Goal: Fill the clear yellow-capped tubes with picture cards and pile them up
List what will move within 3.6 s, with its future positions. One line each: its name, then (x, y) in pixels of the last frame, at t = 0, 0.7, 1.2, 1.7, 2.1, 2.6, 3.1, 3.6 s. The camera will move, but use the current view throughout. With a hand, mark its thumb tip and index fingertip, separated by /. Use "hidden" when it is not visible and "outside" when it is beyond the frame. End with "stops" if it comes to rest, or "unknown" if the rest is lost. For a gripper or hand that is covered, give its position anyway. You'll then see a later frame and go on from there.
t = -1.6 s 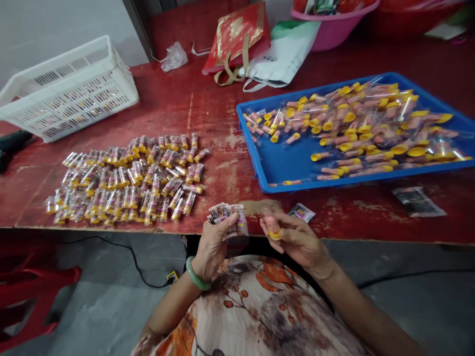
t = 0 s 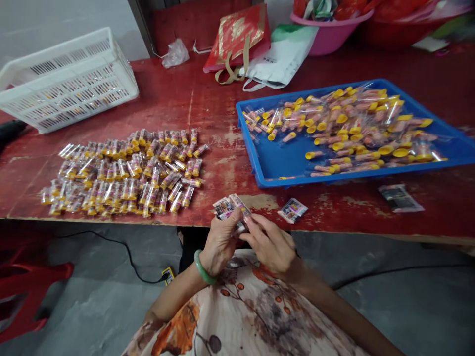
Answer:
stack of picture cards: (226, 211) (229, 215) (216, 210) (218, 217) (217, 219) (201, 221) (148, 226) (143, 225)
clear yellow-capped tube: (242, 209) (245, 213) (231, 208) (234, 217) (233, 220) (216, 218) (170, 202) (160, 204)
left hand: (240, 207)/(239, 208) (247, 220)/(244, 215) (229, 211)/(234, 209) (231, 220)/(237, 218) (230, 222)/(235, 219) (214, 222)/(220, 220) (157, 215)/(167, 217) (152, 216)/(158, 217)
right hand: (250, 239)/(248, 224) (256, 228)/(251, 221) (251, 228)/(248, 212) (242, 207)/(233, 198) (236, 210)/(230, 202) (218, 207)/(214, 203) (169, 190)/(172, 190) (161, 188)/(167, 192)

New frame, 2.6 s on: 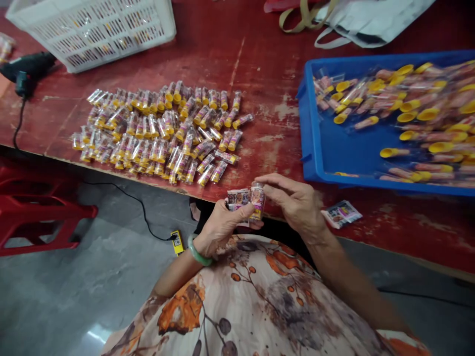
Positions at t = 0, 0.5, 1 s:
stack of picture cards: (238, 200) (175, 191) (169, 190)
clear yellow-capped tube: (257, 201) (200, 171) (187, 172)
left hand: (258, 205)/(259, 204) (186, 183)/(194, 187) (180, 183)/(184, 184)
right hand: (263, 189)/(256, 183) (202, 158)/(204, 159) (191, 153)/(197, 160)

